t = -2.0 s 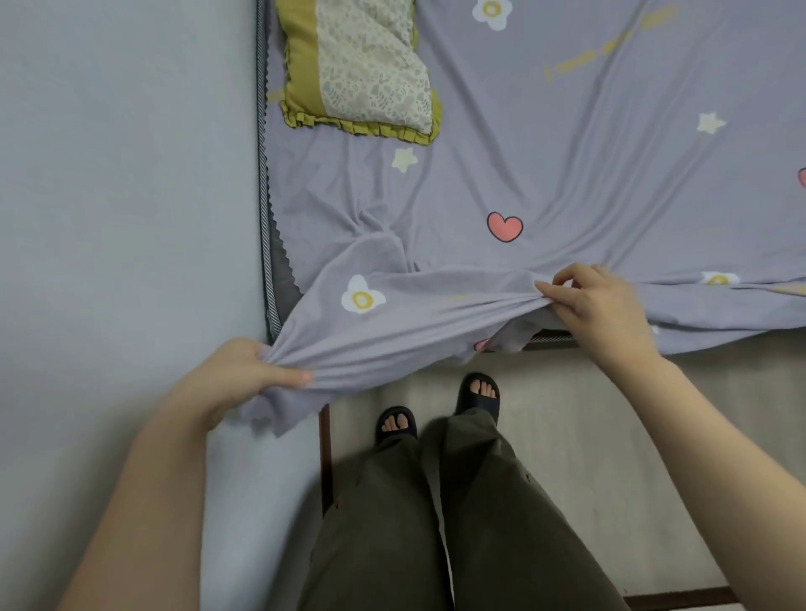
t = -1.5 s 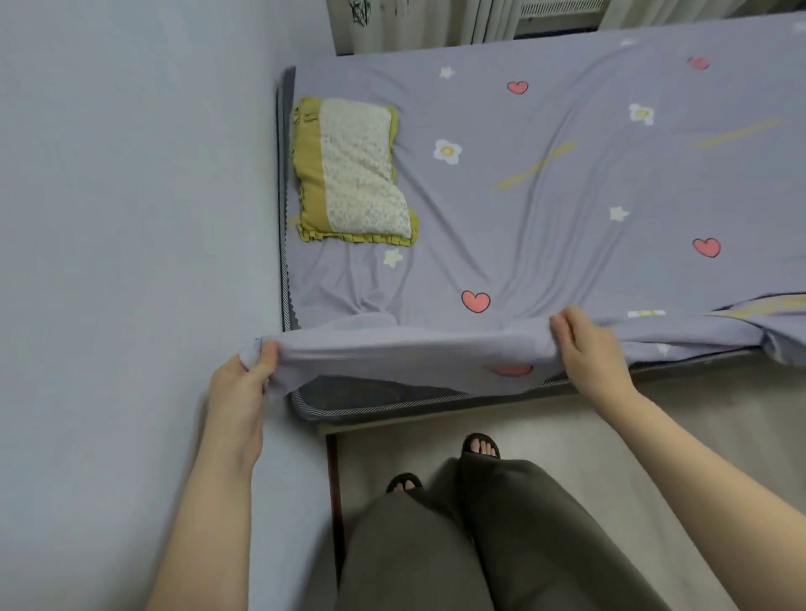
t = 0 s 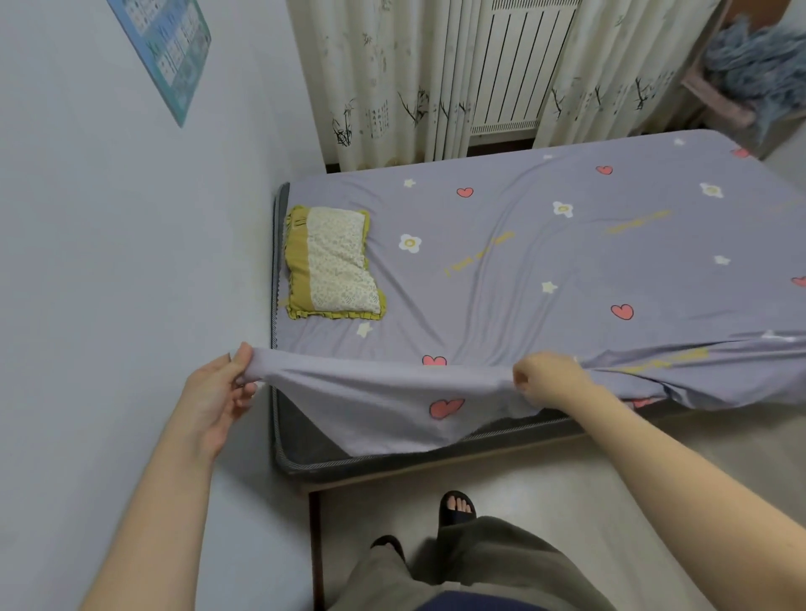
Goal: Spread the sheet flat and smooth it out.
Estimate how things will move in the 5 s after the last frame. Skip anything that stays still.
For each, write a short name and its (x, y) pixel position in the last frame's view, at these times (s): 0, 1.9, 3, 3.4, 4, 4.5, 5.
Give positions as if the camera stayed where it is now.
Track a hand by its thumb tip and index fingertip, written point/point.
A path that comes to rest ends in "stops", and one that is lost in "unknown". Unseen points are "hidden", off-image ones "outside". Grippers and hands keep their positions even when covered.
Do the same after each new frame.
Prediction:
lilac patterned bed sheet: (554, 277) (502, 292) (472, 310) (457, 343) (436, 373) (432, 357) (433, 356)
left hand: (249, 342)/(247, 357) (236, 449)/(264, 463) (246, 482)/(249, 477) (271, 557)/(278, 561) (277, 578)/(273, 579) (294, 470)/(292, 474) (284, 474)/(281, 472)
right hand: (521, 378)/(518, 380) (533, 434)/(528, 429) (524, 451)/(496, 420) (518, 504)/(486, 480) (501, 536)/(474, 516) (442, 454)/(435, 437) (437, 468)/(418, 435)

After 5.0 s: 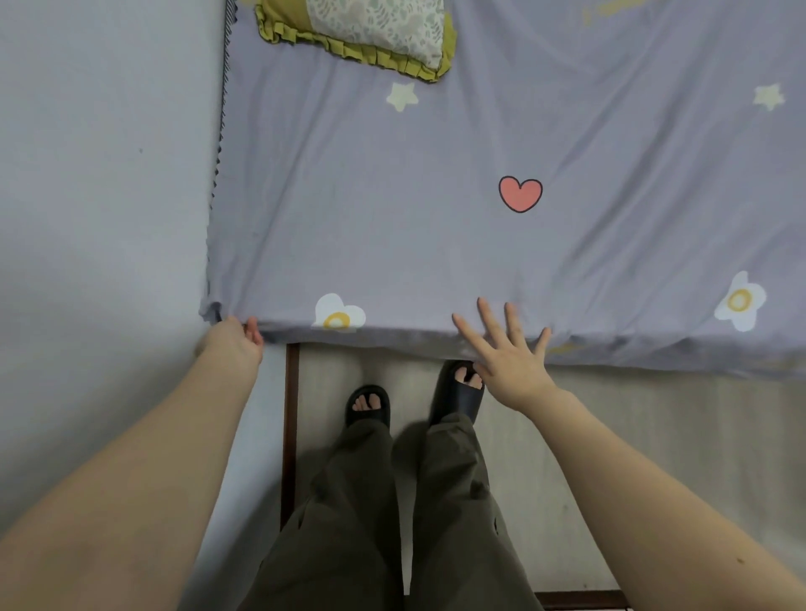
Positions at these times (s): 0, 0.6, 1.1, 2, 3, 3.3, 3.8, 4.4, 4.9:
lilac patterned bed sheet: (516, 183) (547, 173) (634, 167) (660, 143) (488, 149) (492, 147) (521, 153) (614, 167) (752, 174)
left hand: (238, 317)/(236, 312) (291, 312)/(257, 282) (508, 336)/(505, 295) (486, 314)/(450, 280) (250, 240)/(243, 200) (217, 254)/(209, 212) (325, 267)/(297, 231) (498, 305)/(486, 260) (661, 365)/(635, 320)
right hand: (475, 360)/(461, 311) (534, 321)/(538, 288) (722, 328)/(709, 346) (660, 327)/(673, 292) (467, 296)/(470, 265) (466, 297)/(470, 265) (480, 314)/(475, 281) (631, 315)/(653, 281) (757, 370)/(797, 343)

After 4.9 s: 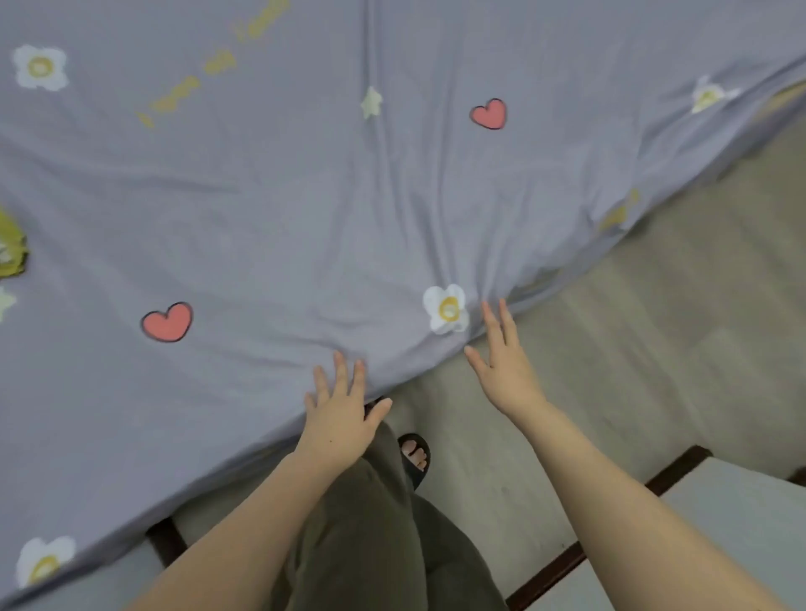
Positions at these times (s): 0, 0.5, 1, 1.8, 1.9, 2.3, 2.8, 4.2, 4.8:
lilac patterned bed sheet: (340, 189) (433, 133) (490, 96) (610, 69) (614, 70) (603, 60) (604, 51) (538, 89) (477, 117)
left hand: (385, 395)/(357, 358) (503, 293)/(496, 261) (566, 249)/(552, 229) (663, 199)/(670, 232) (650, 194)/(647, 214) (675, 132)/(651, 135) (659, 118)/(647, 120) (642, 233)/(607, 206) (467, 225)/(424, 218)
right hand: (466, 345)/(484, 300) (567, 236)/(589, 225) (666, 178)/(682, 190) (740, 165)/(721, 169) (748, 158)/(724, 165) (724, 147)/(717, 152) (722, 139)/(730, 129) (629, 157)/(611, 122) (633, 172)/(644, 139)

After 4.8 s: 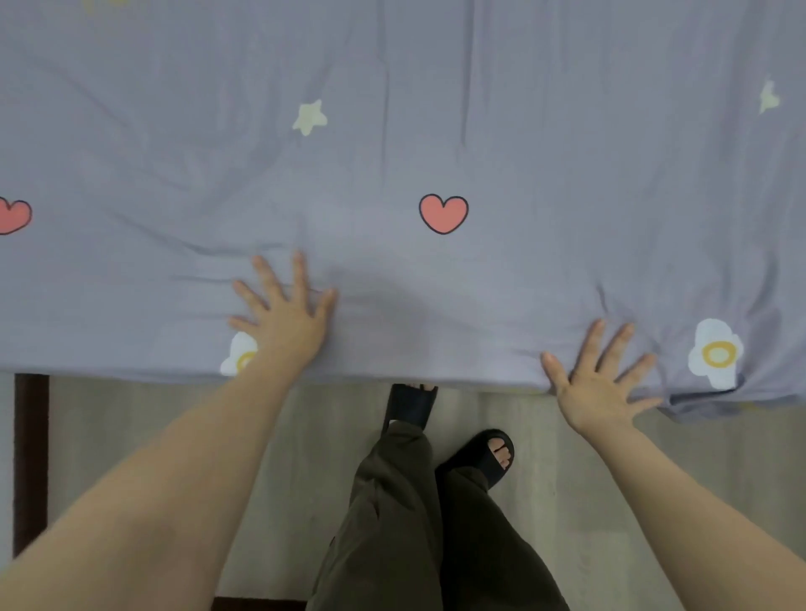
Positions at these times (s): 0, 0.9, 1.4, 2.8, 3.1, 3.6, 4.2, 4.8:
lilac patterned bed sheet: (409, 189) (336, 170) (404, 167) (756, 149) (783, 152) outside outside outside
left hand: (333, 293)/(297, 259) (310, 277)/(303, 240) (361, 233)/(343, 197) (798, 401)/(780, 364) (803, 385)/(783, 333) outside/(787, 356) outside outside
right hand: (546, 352)/(594, 324) (419, 340)/(391, 319) (453, 361)/(425, 331) outside outside outside outside outside

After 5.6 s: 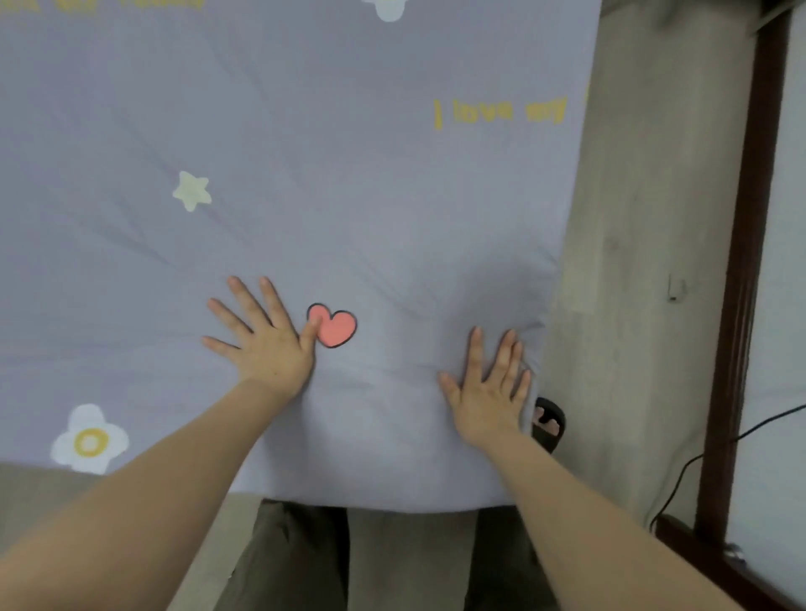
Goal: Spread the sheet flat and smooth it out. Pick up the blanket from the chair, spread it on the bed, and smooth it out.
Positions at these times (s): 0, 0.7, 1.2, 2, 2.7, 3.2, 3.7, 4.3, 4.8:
lilac patterned bed sheet: (277, 220) (401, 191) (362, 142) outside outside outside stops
left hand: (310, 313)/(261, 289) (530, 319)/(474, 307) (544, 316)/(468, 309) (402, 123)/(344, 152) outside outside outside outside outside
right hand: (442, 369)/(479, 330) (645, 315)/(636, 263) (497, 278)/(458, 244) outside outside outside outside outside outside

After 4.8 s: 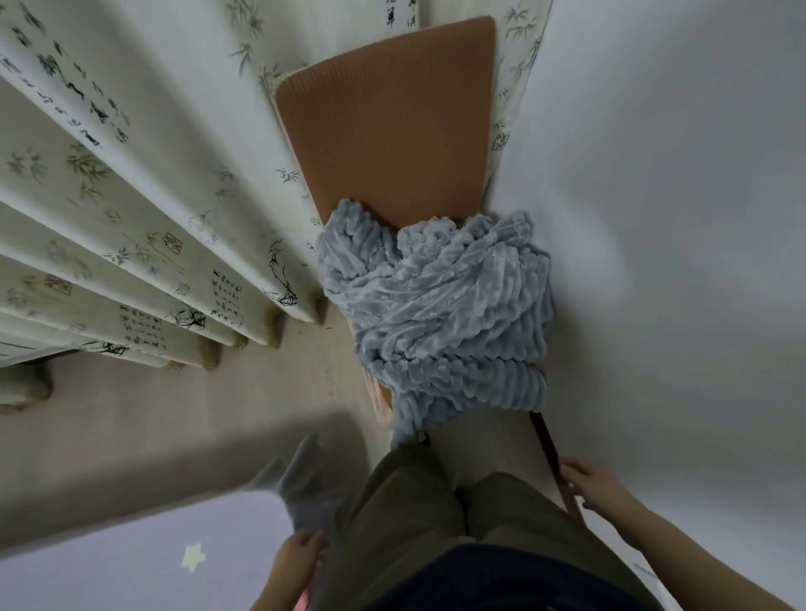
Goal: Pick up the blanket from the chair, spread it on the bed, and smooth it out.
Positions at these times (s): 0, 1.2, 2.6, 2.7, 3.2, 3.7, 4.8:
grey-blue fluffy blanket: (438, 312) (422, 313) outside outside outside outside outside
left hand: (319, 540)/(327, 552) (375, 294)/(378, 299) outside outside outside outside outside
right hand: (560, 467)/(558, 462) (437, 269)/(433, 270) outside unknown

